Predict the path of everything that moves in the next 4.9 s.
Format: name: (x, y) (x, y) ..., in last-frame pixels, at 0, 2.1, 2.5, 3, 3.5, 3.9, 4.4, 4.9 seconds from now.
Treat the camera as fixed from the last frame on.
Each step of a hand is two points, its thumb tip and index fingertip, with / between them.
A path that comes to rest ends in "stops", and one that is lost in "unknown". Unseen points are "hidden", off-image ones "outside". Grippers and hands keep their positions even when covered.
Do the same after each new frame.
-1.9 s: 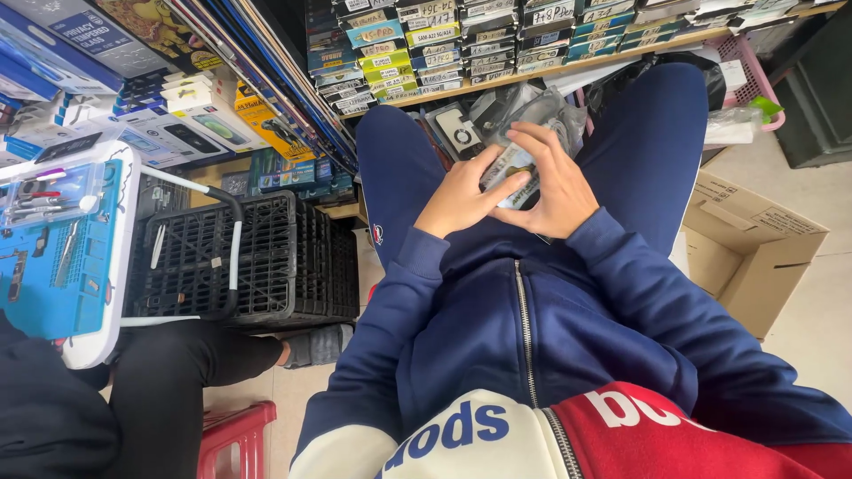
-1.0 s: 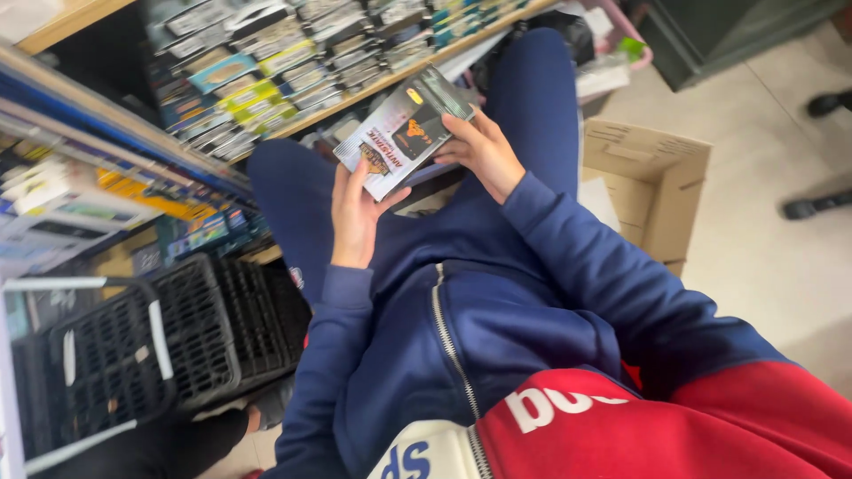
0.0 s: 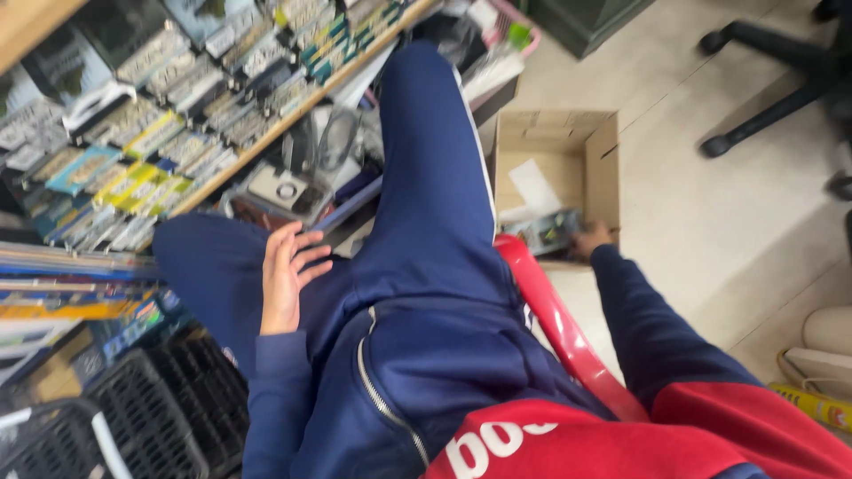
blue and orange screen protector box: hidden hidden (281, 201) (314, 192) (278, 213) (456, 96) (560, 186) (567, 206)
bunch of white paper sleeves: hidden hidden hidden hidden (323, 226) (308, 197) (315, 250) (346, 248)
right hand: (570, 233)/(586, 223) (337, 195)/(341, 195) (346, 171)/(313, 169) (340, 161)/(351, 123) (326, 190)/(334, 140) (503, 56)/(491, 39) (565, 171)/(560, 180) (584, 198)/(588, 205)

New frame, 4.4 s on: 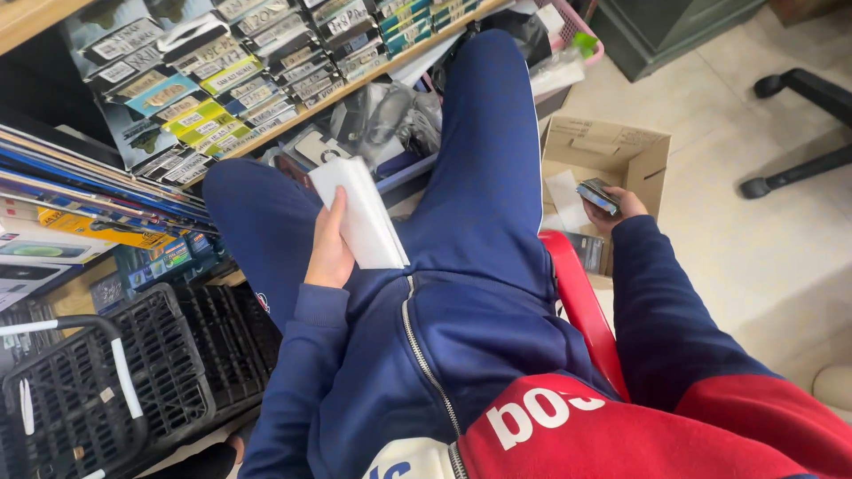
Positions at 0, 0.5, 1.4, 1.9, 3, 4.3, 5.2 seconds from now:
blue and orange screen protector box: (599, 198) (596, 222) hidden hidden hidden (593, 269) (593, 269)
bunch of white paper sleeves: (359, 213) (389, 217) (362, 203) (359, 207) (367, 226) (364, 218) (358, 221)
left hand: (343, 180)/(357, 183) (391, 208)/(393, 199) (348, 185)/(349, 187) (346, 193)/(327, 178) (375, 203)/(367, 207) (356, 194)/(358, 188) (349, 192)/(349, 184)
right hand: (603, 186)/(596, 194) (613, 218)/(616, 225) (374, 155)/(379, 144) (373, 151)/(371, 140) (379, 128)/(379, 135) (373, 152)/(391, 99) (356, 190)/(343, 174)

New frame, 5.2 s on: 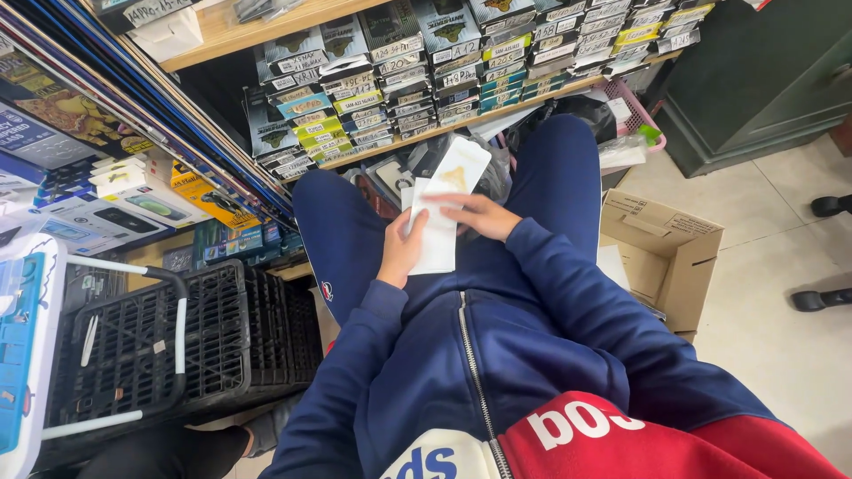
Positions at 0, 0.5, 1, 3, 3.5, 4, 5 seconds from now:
bunch of white paper sleeves: (431, 234) (428, 232) (426, 233) (416, 221) (421, 226) stops
white screen protector with gold logo: (454, 177) (444, 175) (439, 176) (422, 165) (425, 167) (440, 164) (436, 171)
left hand: (432, 207)/(431, 202) (426, 205)/(424, 201) (422, 203)/(420, 199) (413, 198)/(407, 196) (414, 203)/(403, 202) (410, 202)/(413, 205) (424, 198)/(420, 195)

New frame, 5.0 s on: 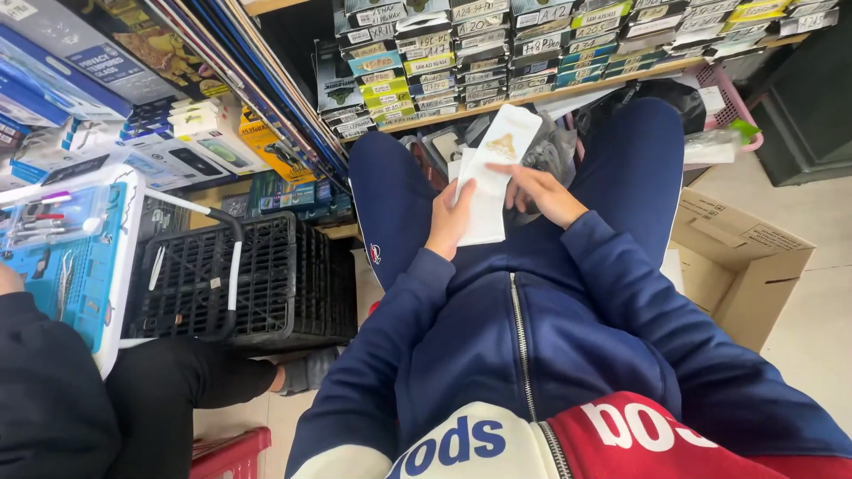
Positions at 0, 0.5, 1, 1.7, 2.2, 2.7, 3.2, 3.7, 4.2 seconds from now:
white screen protector with gold logo: (499, 150) (507, 150) (514, 158) (520, 160) (517, 159) (512, 156) stops
left hand: (483, 178)/(478, 174) (487, 180)/(481, 177) (492, 185)/(493, 182) (495, 186)/(494, 182) (495, 185)/(491, 181) (492, 181)/(487, 178) stops
right hand: (515, 167)/(491, 165) (535, 149)/(513, 153) (498, 187)/(485, 173) (498, 184)/(486, 176) (502, 184)/(489, 173) (512, 172)/(503, 158) (527, 159)/(519, 142) (534, 152)/(524, 145) (499, 185)/(486, 175)

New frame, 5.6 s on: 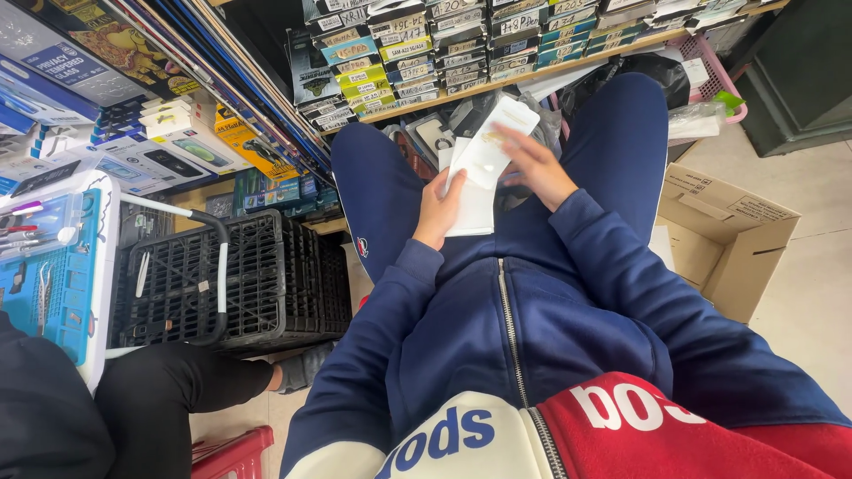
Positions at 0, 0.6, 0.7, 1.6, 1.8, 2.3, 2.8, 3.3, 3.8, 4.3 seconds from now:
white screen protector with gold logo: (495, 140) (479, 135) (479, 134) (476, 134) (492, 139) (496, 141) (484, 137) (489, 139) (496, 144) (502, 149)
right hand: (504, 147)/(495, 129) (485, 178)/(471, 180) (491, 169)/(479, 174) (493, 162)/(479, 166) (516, 133)/(512, 112) (484, 166)/(471, 157) (489, 165)/(478, 150) (518, 130)/(525, 103) (487, 166)/(482, 135) (510, 137)/(512, 109)

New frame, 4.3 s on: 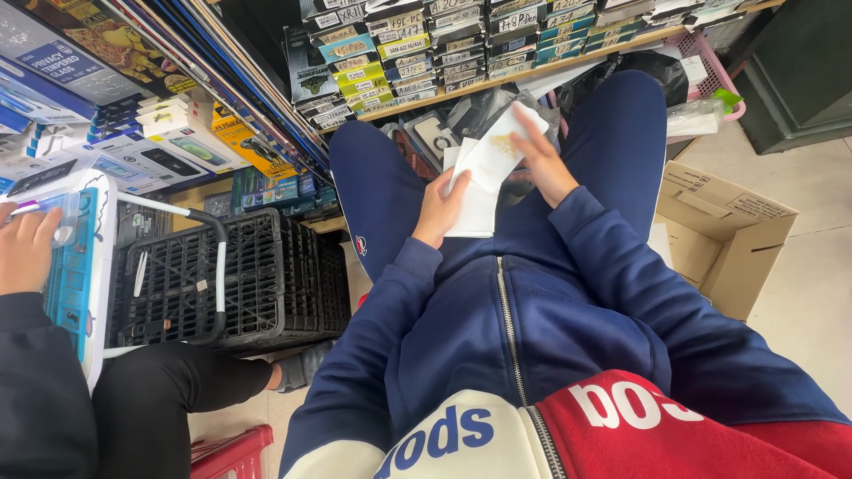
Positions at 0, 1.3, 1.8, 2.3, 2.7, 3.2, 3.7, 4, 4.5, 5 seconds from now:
white screen protector with gold logo: (502, 146) (488, 134) (481, 132) (497, 137) (498, 142) (503, 145) (504, 145) (502, 138) (500, 150) (523, 114)
left hand: (478, 170)/(475, 166) (468, 163)/(465, 159) (462, 161)/(459, 158) (472, 169)/(471, 164) (472, 168)/(474, 164) (478, 172)/(476, 167) (478, 170)/(476, 165) (478, 171)/(477, 167) (472, 164)/(481, 173) (484, 174)/(484, 178)
right hand: (510, 134)/(512, 106) (514, 133)/(502, 127) (484, 173)/(470, 174) (524, 125)/(525, 101) (481, 175)/(466, 158) (515, 132)/(521, 104) (511, 134)/(511, 111) (516, 131)/(519, 120) (509, 136)/(504, 133) (537, 115)/(529, 115)

